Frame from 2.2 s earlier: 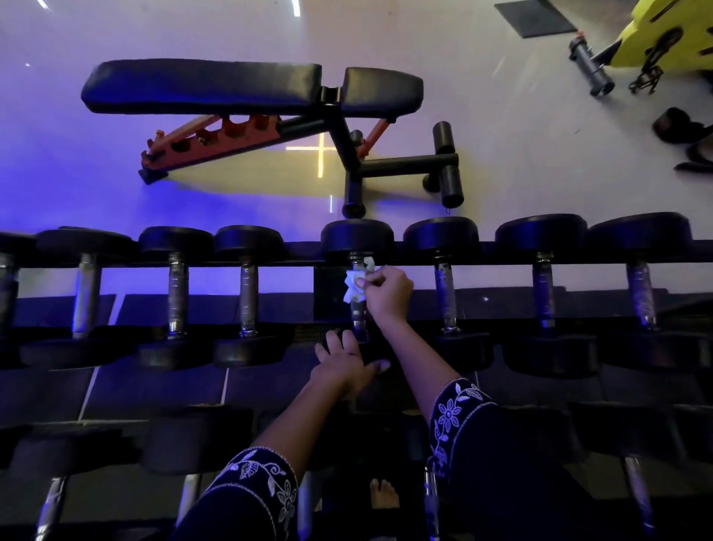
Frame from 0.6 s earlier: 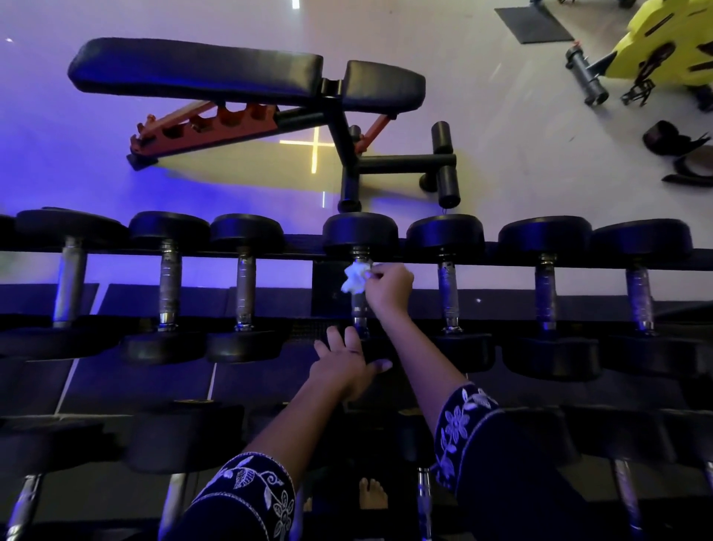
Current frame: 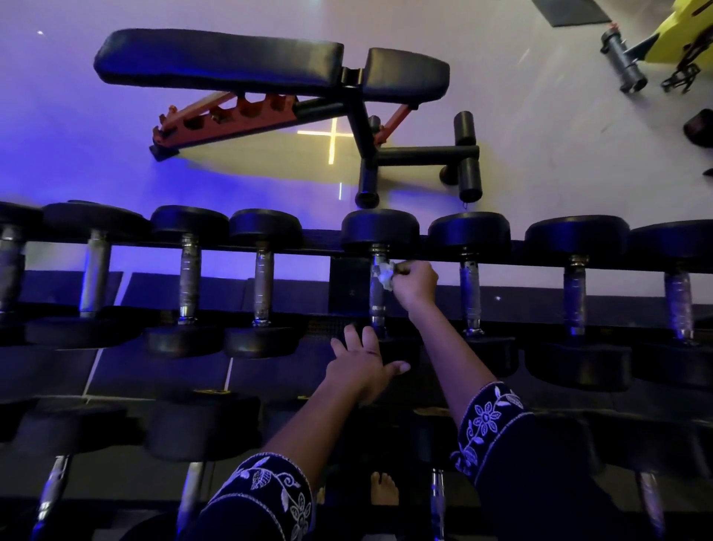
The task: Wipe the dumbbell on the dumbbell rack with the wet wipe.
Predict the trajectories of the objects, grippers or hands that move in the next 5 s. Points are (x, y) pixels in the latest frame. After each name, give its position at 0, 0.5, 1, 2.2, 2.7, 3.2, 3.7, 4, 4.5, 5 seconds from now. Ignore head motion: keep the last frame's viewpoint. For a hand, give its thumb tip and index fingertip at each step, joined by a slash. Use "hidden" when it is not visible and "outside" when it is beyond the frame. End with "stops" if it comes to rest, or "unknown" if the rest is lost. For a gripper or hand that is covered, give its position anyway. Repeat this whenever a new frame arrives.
white wet wipe: (384, 274) (381, 299) (371, 306) (362, 321) (352, 296) (353, 298) (358, 303) (360, 321) (361, 316) (358, 275)
black dumbbell with chrome handle: (379, 290) (379, 290) (379, 290) (358, 290) stops
left hand: (405, 359)/(366, 325) (405, 359)/(365, 327) (404, 360)/(365, 327) (348, 379)/(337, 332) (367, 346)/(313, 315) (365, 345)/(318, 315) stops
right hand: (393, 280)/(386, 281) (392, 296)/(392, 304) (386, 306)/(380, 309) (374, 316)/(371, 314) (351, 295)/(360, 299) (358, 298)/(359, 301) (360, 300)/(365, 302) (360, 325)/(363, 321) (351, 318)/(365, 324) (360, 281)/(356, 278)

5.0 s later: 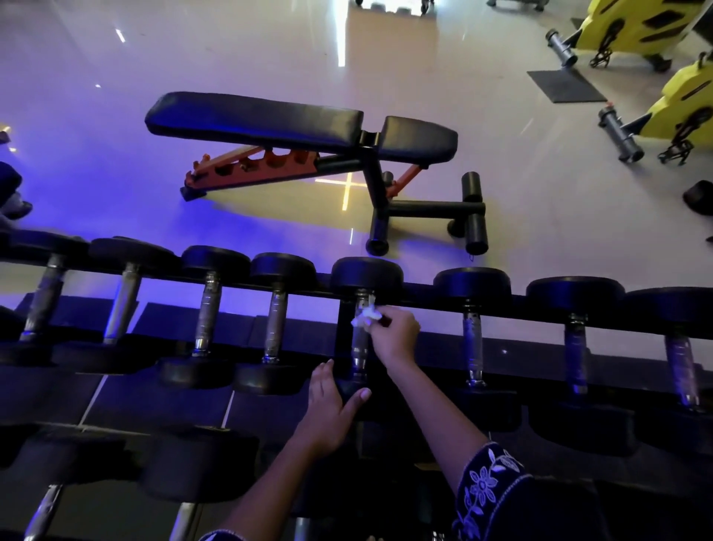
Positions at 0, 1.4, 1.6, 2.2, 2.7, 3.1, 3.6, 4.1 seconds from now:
white wet wipe: (365, 319) (373, 344) (369, 322) (354, 356) (359, 357) (403, 350) (469, 342) (469, 336)
left hand: (365, 387)/(327, 358) (363, 390)/(328, 361) (363, 390)/(327, 361) (363, 390)/(328, 361) (364, 388)/(329, 358) (364, 384)/(322, 359) (479, 387)/(424, 361) (521, 418)/(434, 370)
right hand: (366, 325)/(364, 322) (366, 348)/(365, 353) (369, 325)/(366, 332) (365, 357)/(361, 357) (356, 361)/(364, 361) (398, 352)/(411, 355) (471, 346)/(478, 345) (481, 340)/(479, 338)

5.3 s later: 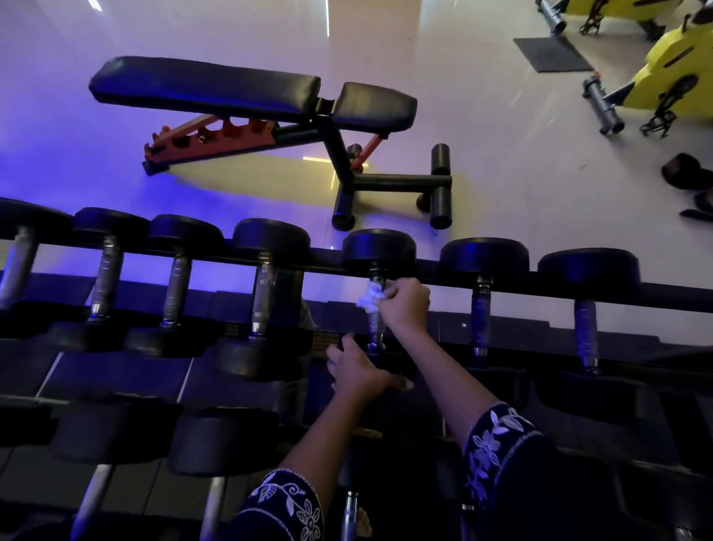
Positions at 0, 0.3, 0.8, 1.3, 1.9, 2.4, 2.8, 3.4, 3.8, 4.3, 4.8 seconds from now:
white wet wipe: (371, 298) (370, 307) (369, 325) (369, 325) (358, 332) (351, 327) (355, 293) (352, 316) (374, 287) (361, 297) (366, 281)
smaller black dumbbell with chrome handle: (377, 310) (377, 310) (377, 310) (375, 308) (365, 307) (358, 307) stops
left hand: (411, 381)/(352, 333) (410, 381)/(354, 336) (404, 379)/(351, 335) (400, 377)/(350, 335) (394, 380)/(319, 335) (389, 382)/(317, 332) stops
right hand: (379, 304)/(382, 304) (373, 307)/(380, 306) (375, 326)/(379, 325) (372, 330)/(379, 329) (367, 338)/(371, 339) (355, 329)/(366, 330) (355, 294)/(367, 296) (356, 317)/(368, 321) (375, 288)/(377, 289) (365, 301)/(364, 297) (364, 282)/(367, 280)

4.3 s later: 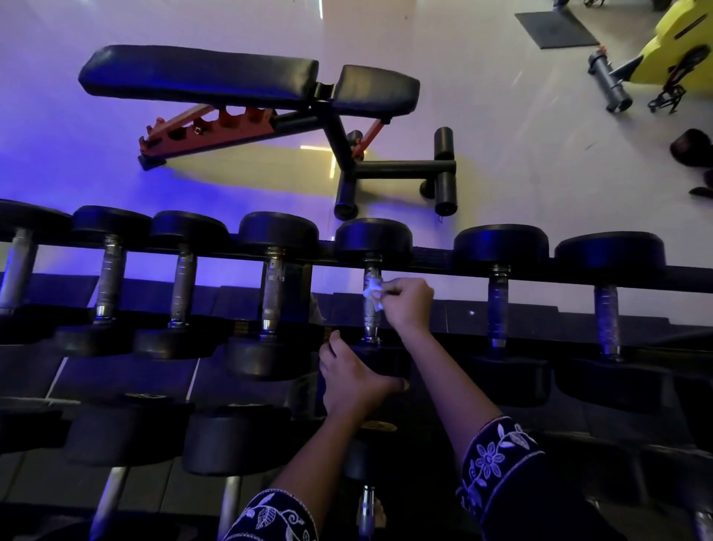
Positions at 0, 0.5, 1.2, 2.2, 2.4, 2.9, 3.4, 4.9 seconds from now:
white wet wipe: (373, 291) (379, 275) (383, 306) (360, 314) (362, 285) (356, 314) (364, 301) (376, 301)
right hand: (377, 294)/(377, 290) (377, 276)/(379, 273) (382, 311)/(374, 312) (361, 307)/(362, 309) (364, 282)/(367, 289) (354, 310)/(356, 315) (370, 298)/(365, 293) (375, 299)/(376, 294)

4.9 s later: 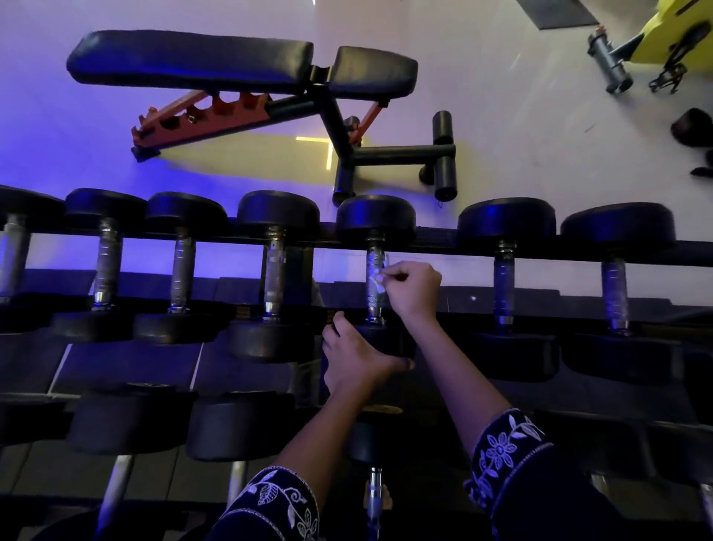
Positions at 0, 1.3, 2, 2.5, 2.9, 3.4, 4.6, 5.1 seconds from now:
white wet wipe: (380, 280) (376, 307) (394, 320) (474, 301) (522, 287) (509, 311) (510, 259) (513, 266)
left hand: (412, 362)/(341, 311) (414, 361)/(340, 314) (394, 364)/(337, 316) (427, 346)/(369, 309) (516, 323)/(476, 313) (482, 317)/(457, 322) (490, 322)/(473, 325) (487, 322)/(483, 326)
right hand: (380, 278)/(380, 273) (375, 312)/(378, 307) (395, 321)/(394, 315) (476, 305)/(477, 297) (525, 287)/(527, 277) (514, 312)/(512, 305) (517, 262)/(514, 257) (521, 266)/(516, 261)

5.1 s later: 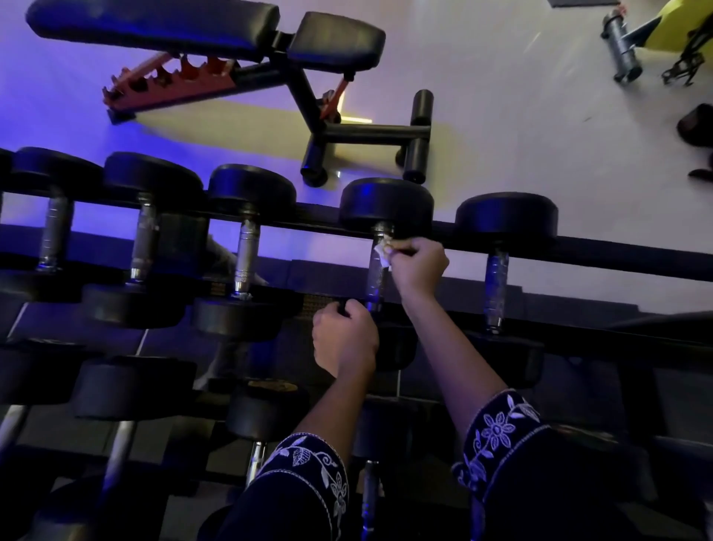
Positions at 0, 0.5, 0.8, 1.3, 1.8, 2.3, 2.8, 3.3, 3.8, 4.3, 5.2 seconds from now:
white wet wipe: (383, 251) (382, 244) (378, 295) (381, 294) (379, 296) (365, 281) (361, 287) (353, 293) (346, 292) (347, 294) (346, 287)
larger black dumbbell with chrome handle: (378, 271) (378, 271) (378, 271) (378, 271) (378, 271) (378, 271) (378, 268) (356, 266) (347, 264) stops
left hand: (345, 306)/(350, 312) (344, 306)/(351, 313) (345, 306)/(348, 311) (343, 308)/(344, 309) (345, 306)/(343, 308) (347, 306)/(345, 308) (345, 304)/(338, 303) (305, 288)/(301, 283) (323, 305)/(304, 287) (323, 306)/(308, 289) (325, 307)/(312, 293)
right hand: (391, 252)/(387, 246) (386, 245)/(385, 239) (382, 295)/(382, 289) (379, 299)/(384, 290) (380, 296)/(380, 290) (369, 286)/(366, 288) (364, 279)/(363, 282) (356, 295)/(359, 286) (346, 289)/(350, 286) (346, 297)/(350, 291) (344, 286)/(349, 281)

